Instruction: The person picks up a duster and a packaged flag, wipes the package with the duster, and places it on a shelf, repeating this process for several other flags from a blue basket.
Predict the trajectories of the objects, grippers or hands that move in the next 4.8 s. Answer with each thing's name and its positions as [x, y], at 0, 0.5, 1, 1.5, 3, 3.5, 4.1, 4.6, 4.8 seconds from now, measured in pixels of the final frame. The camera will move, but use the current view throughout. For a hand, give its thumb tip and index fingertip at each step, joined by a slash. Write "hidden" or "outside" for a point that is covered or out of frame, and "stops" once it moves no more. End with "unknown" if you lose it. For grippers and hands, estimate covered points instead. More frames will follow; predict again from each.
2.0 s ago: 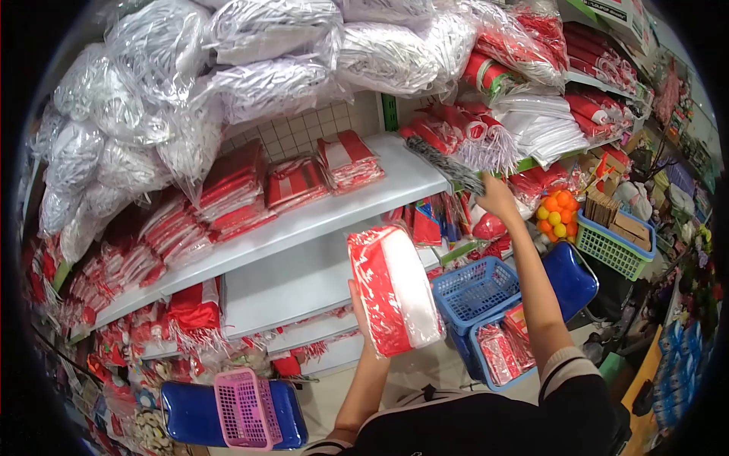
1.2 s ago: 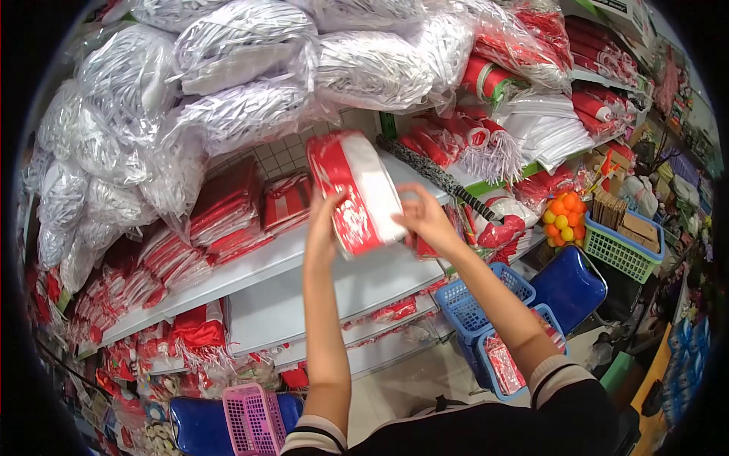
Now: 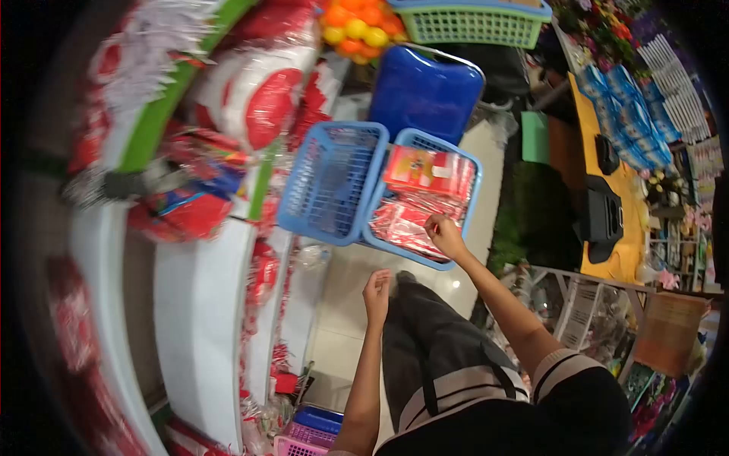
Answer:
grey fluffy duster: [123, 185] [123, 185] [123, 185] [123, 185] [199, 364] [316, 408] [326, 413] [297, 404] [196, 350]
packaged red and white flag: [408, 226] [417, 223] [422, 231] [321, 334] [226, 428] [226, 434] outside [244, 448] [250, 441]
left hand: [388, 278]/[389, 271] [432, 246]/[420, 246] [420, 248]/[421, 244] [297, 349]/[326, 307] outside/[191, 429] outside/[207, 428] outside outside outside/[217, 443]
right hand: [429, 228]/[427, 226] [433, 231]/[438, 218] [442, 234]/[447, 225] [358, 317]/[360, 308] [295, 426]/[243, 380] [361, 425]/[313, 401] [388, 435]/[342, 419] [382, 431]/[331, 409] [321, 417]/[290, 372]

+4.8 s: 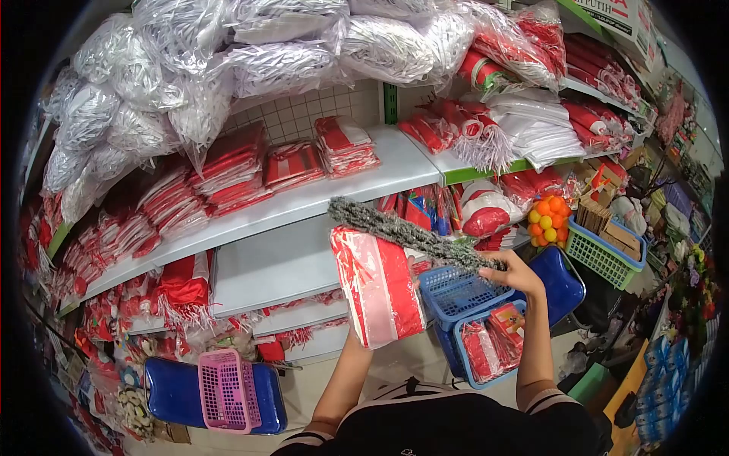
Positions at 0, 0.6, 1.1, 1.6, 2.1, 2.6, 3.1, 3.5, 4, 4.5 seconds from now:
grey fluffy duster: [421, 239] [430, 246] [417, 216] [416, 209] [437, 243] [423, 315] [432, 279] [429, 299] [426, 293] [429, 154]
packaged red and white flag: [378, 284] [378, 287] [406, 285] [395, 291] hidden hidden hidden hidden hidden hidden
left hand: [357, 273]/[391, 257] [362, 278]/[395, 266] [398, 287]/[387, 267] unknown
right hand: [479, 274]/[478, 262] [485, 287]/[482, 279] [416, 295]/[426, 292] [419, 292]/[429, 282] [488, 281]/[491, 275] [489, 311]/[485, 302] [492, 297]/[489, 288] [496, 297]/[490, 287] [492, 301]/[487, 291] [444, 170]/[450, 162]

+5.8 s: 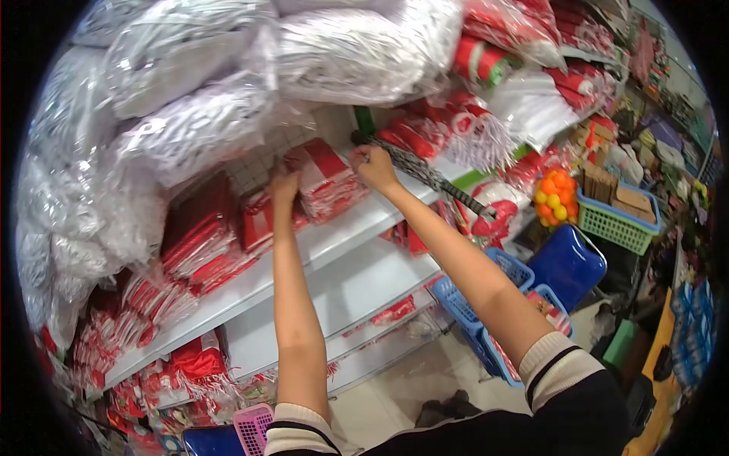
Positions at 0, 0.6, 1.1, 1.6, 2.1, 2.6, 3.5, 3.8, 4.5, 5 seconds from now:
grey fluffy duster: [431, 177] [431, 177] [431, 177] [431, 177] [431, 177] [431, 177] [444, 282] [446, 314] [443, 373] [443, 335]
red flag packet with golden eagle: [548, 311] [548, 311] [548, 311] [541, 320] [549, 340] [456, 332] [397, 335] [412, 327] [400, 329] [405, 336]
left hand: [300, 169]/[278, 154] [505, 353]/[506, 347] [537, 334]/[541, 321] [539, 338]/[544, 331] [547, 342]/[548, 335] [435, 335]/[461, 324] [357, 348]/[388, 327] [374, 343]/[400, 322] [368, 349]/[389, 331] [370, 351]/[397, 332]
right hand: [354, 159]/[351, 153] [526, 348]/[525, 345] [546, 337]/[544, 343] [539, 342]/[541, 341] [551, 343]/[553, 339] [481, 328]/[474, 311] [516, 304]/[510, 283] [518, 326]/[511, 310] [514, 341]/[504, 330] [520, 336]/[513, 322]

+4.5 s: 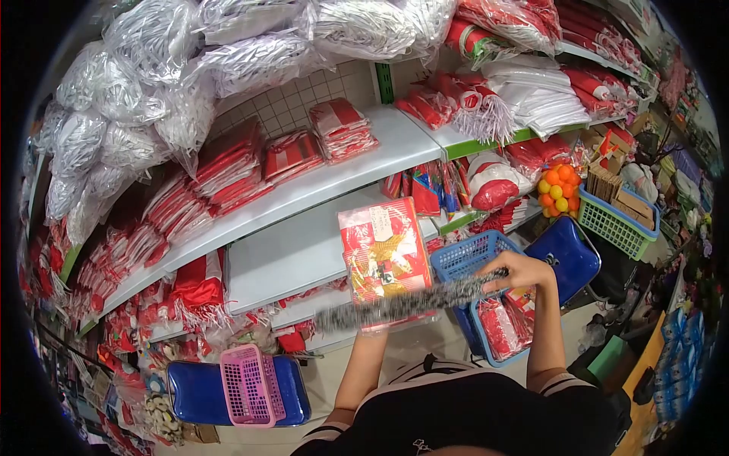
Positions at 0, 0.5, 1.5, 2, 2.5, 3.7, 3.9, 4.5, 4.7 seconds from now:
grey fluffy duster: [417, 302] [422, 267] [410, 302] [373, 221] [415, 206] [447, 175] [453, 138] [420, 138] [420, 138]
red flag packet with golden eagle: [386, 261] [389, 266] [368, 269] [375, 294] [369, 289] hidden hidden hidden [348, 225]
left hand: [353, 270]/[375, 257] [354, 269]/[381, 256] [339, 279]/[362, 265] [368, 279]/[354, 247] unknown
right hand: [485, 280]/[478, 271] [490, 276]/[488, 267] [479, 290]/[476, 280] [374, 309]/[378, 282] [408, 290]/[413, 268] [480, 229]/[490, 207] [472, 171]/[477, 155] [399, 211]/[399, 203] [389, 270]/[389, 225]

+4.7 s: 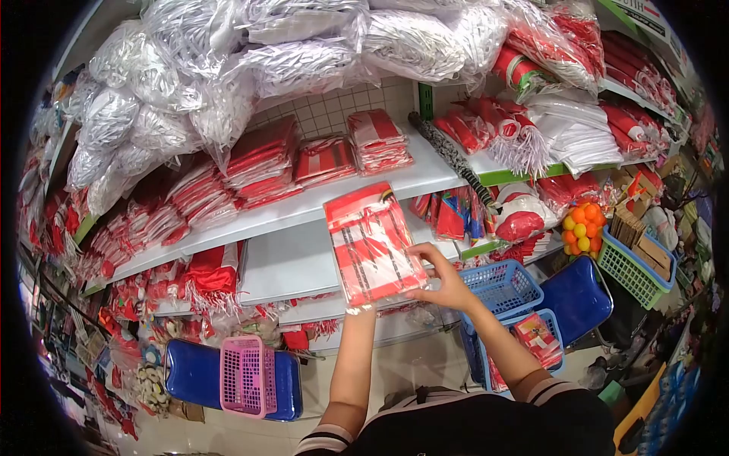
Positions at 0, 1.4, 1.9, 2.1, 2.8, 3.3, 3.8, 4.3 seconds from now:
red flag packet with golden eagle: [374, 244] [320, 165] [322, 158] stops
red flag packet with golden eagle: [538, 337] [538, 337] [538, 337] [538, 337] [538, 337] [538, 338] [519, 338] hidden
right hand: [407, 294]/[413, 249] [340, 178]/[348, 168] [344, 169]/[349, 158] [390, 235]/[395, 223] [547, 369]/[550, 368] [549, 344]/[559, 339] [527, 357]/[535, 356] [478, 232]/[486, 231]

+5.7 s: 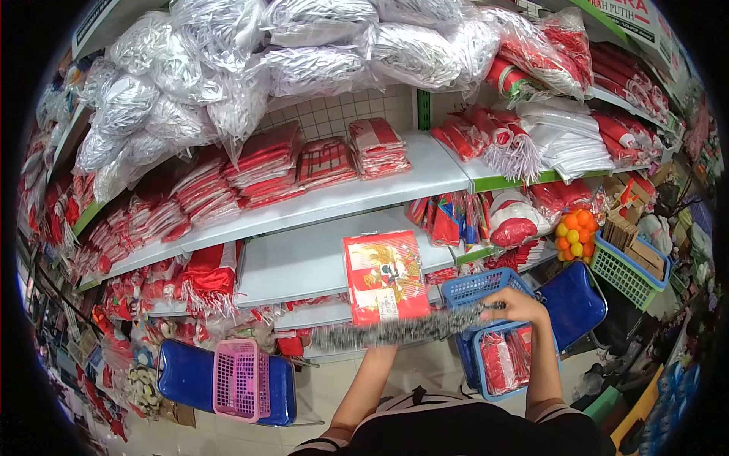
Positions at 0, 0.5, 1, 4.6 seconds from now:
grey fluffy duster: [415, 328] [411, 319] [435, 231] [420, 158]
red flag packet with golden eagle: [386, 285] [385, 287] [389, 291] [325, 187]
right hand: [484, 309]/[485, 304] [478, 305]/[480, 304] [470, 284]/[475, 279] [354, 231]/[345, 215]

